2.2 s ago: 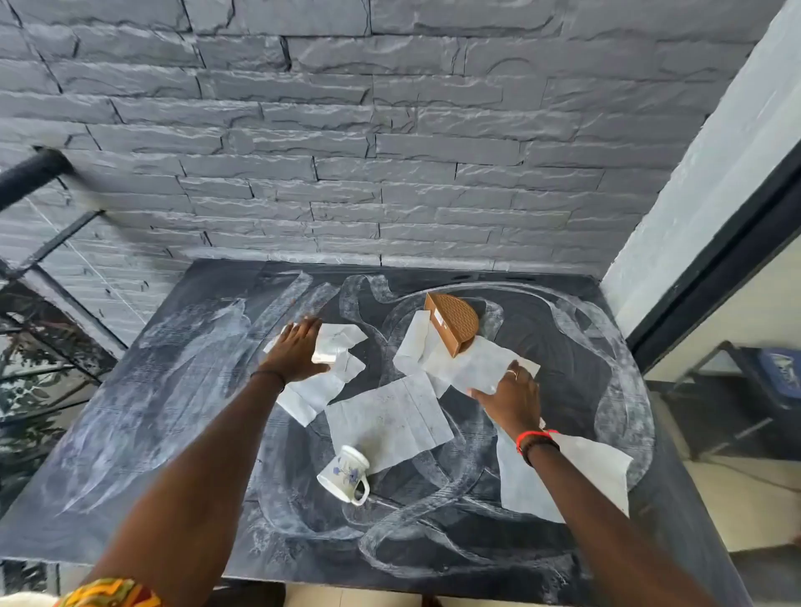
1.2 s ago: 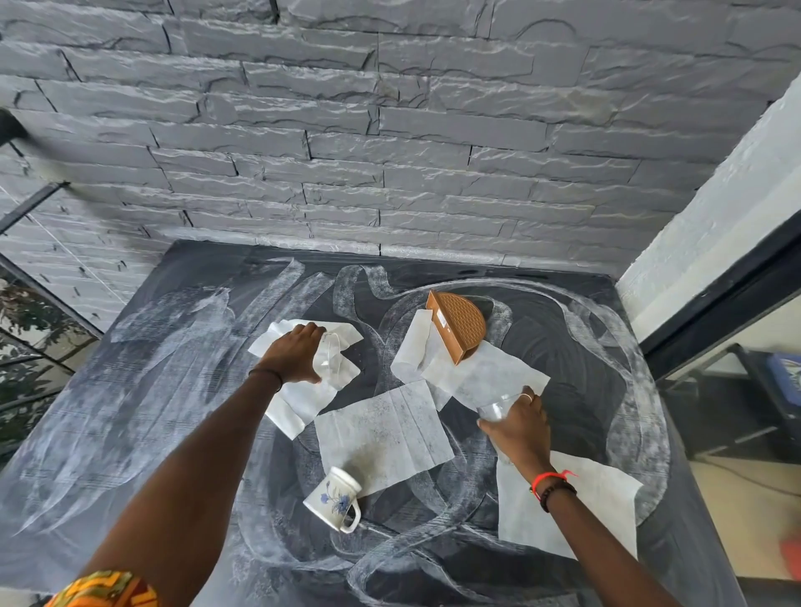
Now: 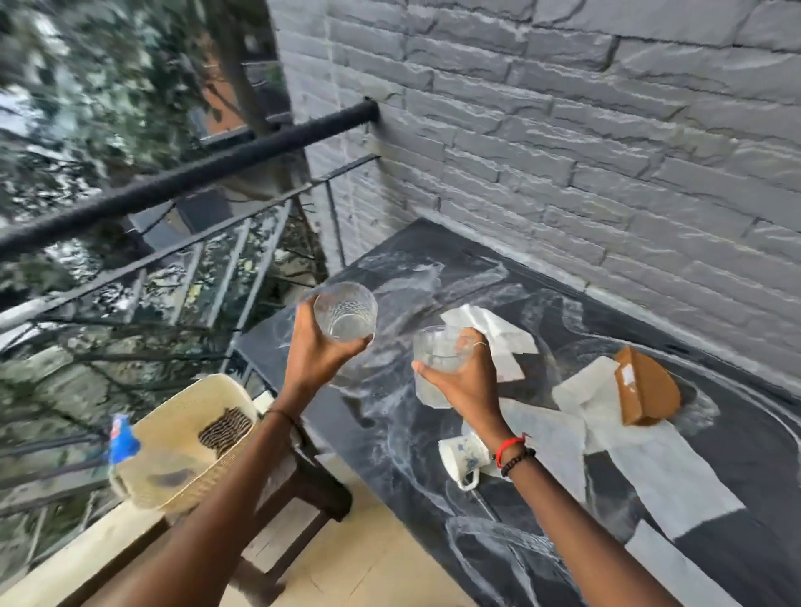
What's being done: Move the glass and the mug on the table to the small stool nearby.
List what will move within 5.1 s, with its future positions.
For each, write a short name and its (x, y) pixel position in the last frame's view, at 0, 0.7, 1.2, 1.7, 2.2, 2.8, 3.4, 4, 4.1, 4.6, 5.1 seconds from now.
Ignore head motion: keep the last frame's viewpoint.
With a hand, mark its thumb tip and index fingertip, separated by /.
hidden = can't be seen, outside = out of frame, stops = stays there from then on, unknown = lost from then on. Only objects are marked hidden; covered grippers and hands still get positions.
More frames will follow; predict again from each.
clear patterned drinking glass: (345, 315) (97, 541) (145, 559) (169, 551) stops
clear drinking glass: (441, 363) (182, 467) (206, 507) (212, 508) stops
white mug with blue flowers: (464, 458) (464, 458) (464, 458) (464, 458) (464, 458) (464, 458) (464, 458) (464, 458) (464, 458) (453, 461) (433, 451)
left hand: (371, 334)/(328, 296) (131, 558)/(78, 523) (168, 565)/(122, 550) (187, 557)/(147, 544) (191, 559)/(147, 539) (184, 564)/(134, 548) (124, 561)/(112, 557) (242, 428)/(250, 428) (279, 419)/(286, 423) (412, 432)/(415, 437) (390, 417)/(394, 423)
right hand: (414, 364)/(453, 336) (151, 502)/(193, 432) (192, 537)/(210, 479) (202, 539)/(213, 483) (204, 538)/(212, 486) (202, 541)/(211, 479) (196, 527)/(218, 462) (275, 447)/(293, 414) (318, 436)/(327, 407) (469, 469)/(451, 431) (430, 470)/(433, 422)

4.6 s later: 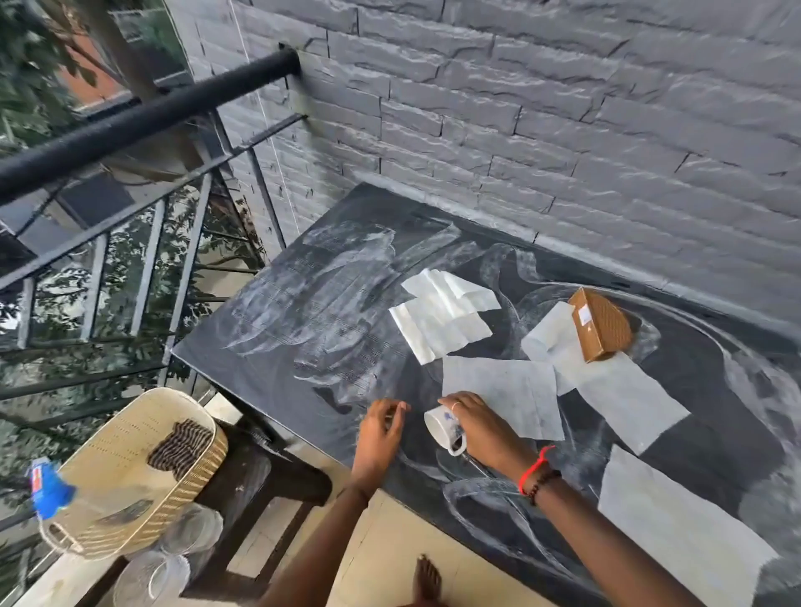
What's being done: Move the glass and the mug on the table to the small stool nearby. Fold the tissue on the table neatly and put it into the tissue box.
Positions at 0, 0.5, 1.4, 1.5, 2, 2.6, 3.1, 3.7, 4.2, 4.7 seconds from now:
white mug with blue flowers: (446, 428) (425, 423) (225, 501) (228, 499) (231, 499) (225, 502) (225, 502) (225, 502) hidden hidden
left hand: (402, 408)/(406, 412) (378, 397)/(382, 402) (137, 576)/(144, 565) (136, 579)/(143, 567) (148, 564)/(158, 557) (162, 547)/(169, 542) (192, 466)/(204, 460) (420, 365)/(423, 366) (556, 340)/(563, 343) (599, 332)/(588, 334)
right hand: (465, 434)/(441, 399) (427, 442)/(422, 394) (220, 533)/(210, 486) (228, 526)/(214, 485) (234, 515)/(221, 484) (240, 522)/(229, 471) (237, 501)/(233, 467) (484, 403)/(486, 381) (624, 363)/(621, 357) (630, 342)/(634, 350)

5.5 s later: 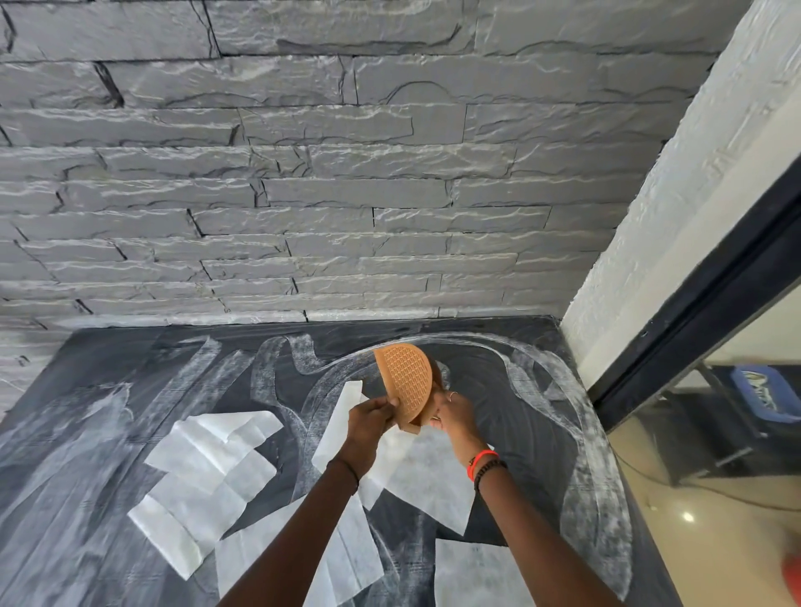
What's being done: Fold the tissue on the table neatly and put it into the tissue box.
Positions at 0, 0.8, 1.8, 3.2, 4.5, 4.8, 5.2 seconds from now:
brown semicircular tissue holder: (407, 384) (520, 388) stops
white tissue sheet: (340, 429) (340, 429) (340, 429) (342, 343) (406, 304) (396, 364) (375, 395)
white tissue sheet: (431, 476) (431, 476) (431, 476) (431, 476) (370, 397) (365, 425) (365, 425)
left hand: (396, 404)/(404, 406) (377, 421)/(383, 420) (324, 433)/(328, 425) (330, 361)/(292, 331) (333, 377)/(318, 368) (325, 341)/(358, 361) (353, 369)/(353, 360)
right hand: (429, 389)/(422, 399) (538, 392)/(542, 394) (408, 429)/(397, 415) (349, 314)/(351, 311) (404, 274)/(402, 273) (377, 328)/(379, 328) (383, 351)/(381, 346)

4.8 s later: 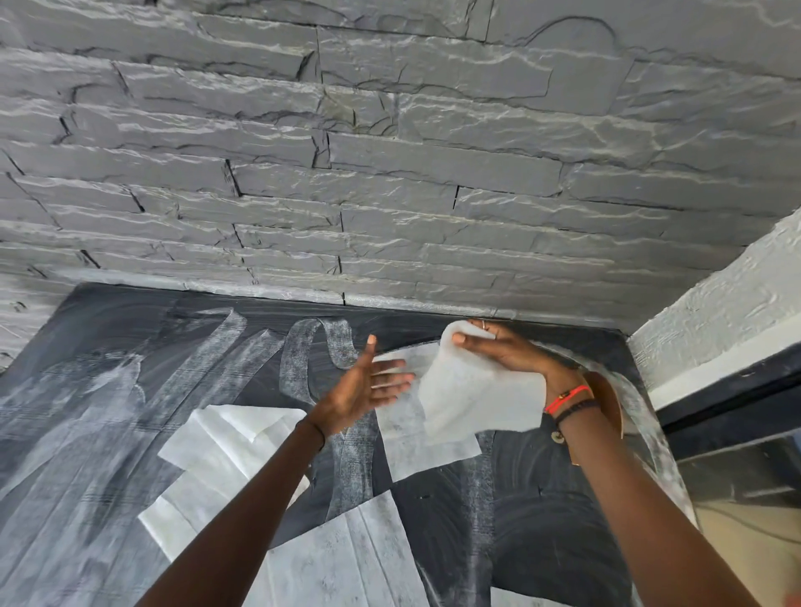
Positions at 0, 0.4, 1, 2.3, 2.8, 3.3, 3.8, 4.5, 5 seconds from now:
white tissue sheet: (473, 389) (427, 409) (413, 401) (409, 411) (409, 411) hidden hidden hidden hidden
white tissue sheet: (343, 559) (343, 559) (343, 559) (368, 555) (405, 435) (413, 399) stops
white tissue sheet: (523, 599) (523, 599) (523, 599) (523, 599) (523, 599) (523, 599) (523, 599) (523, 599) outside
left hand: (375, 340)/(409, 366) (402, 375)/(401, 362) (370, 369)/(372, 359) (367, 517)/(365, 495) (379, 401)/(371, 376) (395, 409)/(369, 361) (375, 422)/(358, 379) (496, 577)/(498, 572) (506, 599)/(501, 594)
right hand: (452, 340)/(450, 339) (439, 358)/(435, 350) (425, 354)/(427, 332) (391, 538)/(403, 524) (434, 454)/(435, 443) (450, 394)/(448, 383) (443, 428)/(453, 405) outside outside

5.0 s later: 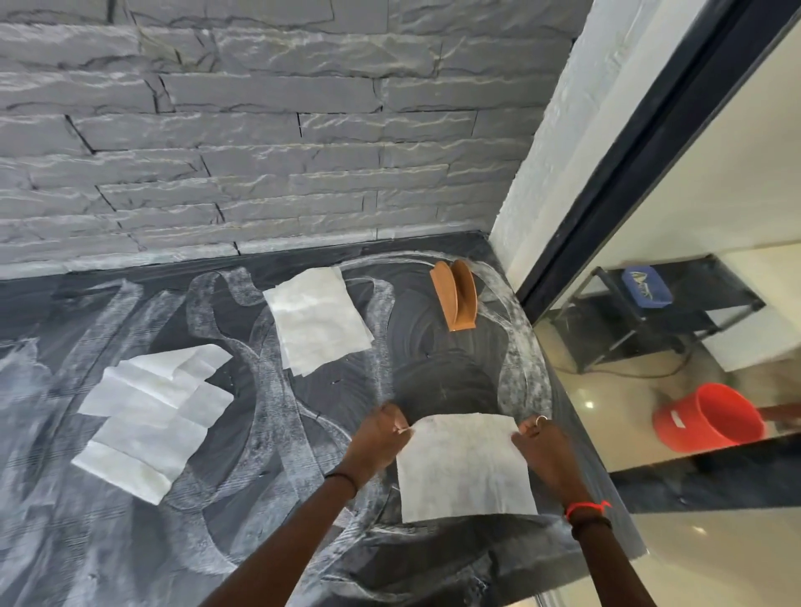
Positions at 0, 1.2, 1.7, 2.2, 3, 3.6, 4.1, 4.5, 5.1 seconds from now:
white tissue sheet: (464, 466) (307, 298) (311, 293) (316, 305) (313, 313) (313, 313) (313, 313) (313, 313) hidden
white creased tissue sheet: (155, 382) (155, 382) (155, 382) (155, 382) (155, 382) (155, 382) (149, 368) (131, 341) (240, 274)
left hand: (407, 426)/(404, 425) (296, 280)/(293, 282) (278, 278)/(277, 276) (293, 307)/(279, 293) (260, 332)/(253, 320) (182, 380)/(161, 362) (149, 337)/(151, 333) (135, 317)/(139, 315) (229, 284)/(242, 279)
right hand: (516, 440)/(523, 442) (336, 295)/(327, 285) (328, 269)/(330, 273) (339, 284)/(348, 282) (330, 289)/(349, 253) (210, 350)/(199, 331) (185, 351)/(187, 338) (204, 328)/(210, 320) (318, 275)/(318, 272)

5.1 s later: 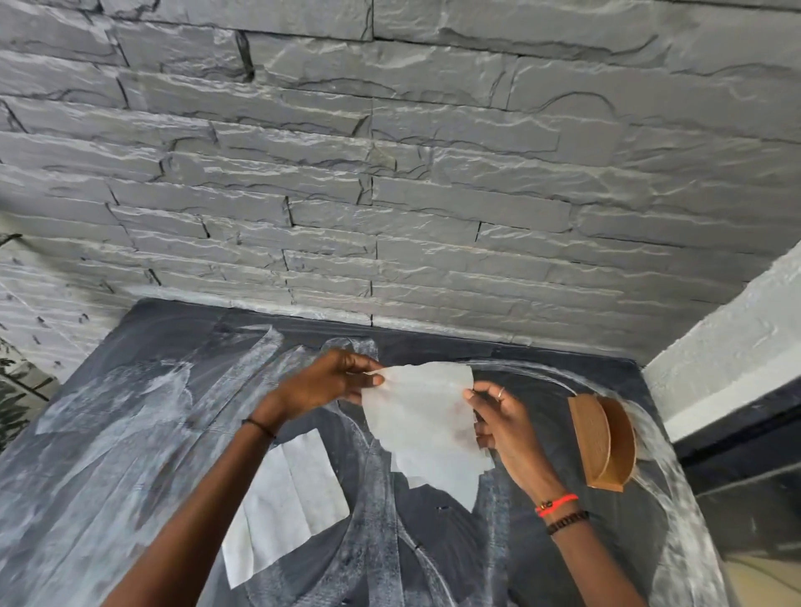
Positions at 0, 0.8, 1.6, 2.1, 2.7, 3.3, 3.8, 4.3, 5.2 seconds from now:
white creased tissue sheet: (425, 423) (441, 391) (390, 427) (390, 427) (390, 427) (390, 427) hidden hidden hidden
white creased tissue sheet: (285, 507) (285, 507) (285, 507) (278, 506) (378, 460) (425, 442) (417, 434) (424, 412) (437, 413)
left hand: (377, 382)/(388, 378) (395, 370)/(389, 361) (280, 454)/(277, 432) (280, 459)/(274, 453) (365, 427)/(381, 369) (417, 444)/(430, 391) (444, 391)/(432, 397) (420, 373)/(404, 383) (420, 397)/(420, 391)
right hand: (465, 395)/(466, 391) (462, 372)/(462, 370) (334, 472)/(348, 471) (338, 472)/(340, 473) (392, 420)/(382, 396) (433, 442)/(433, 401) (440, 436)/(443, 412) (467, 460)/(468, 454) (473, 438)/(477, 423)

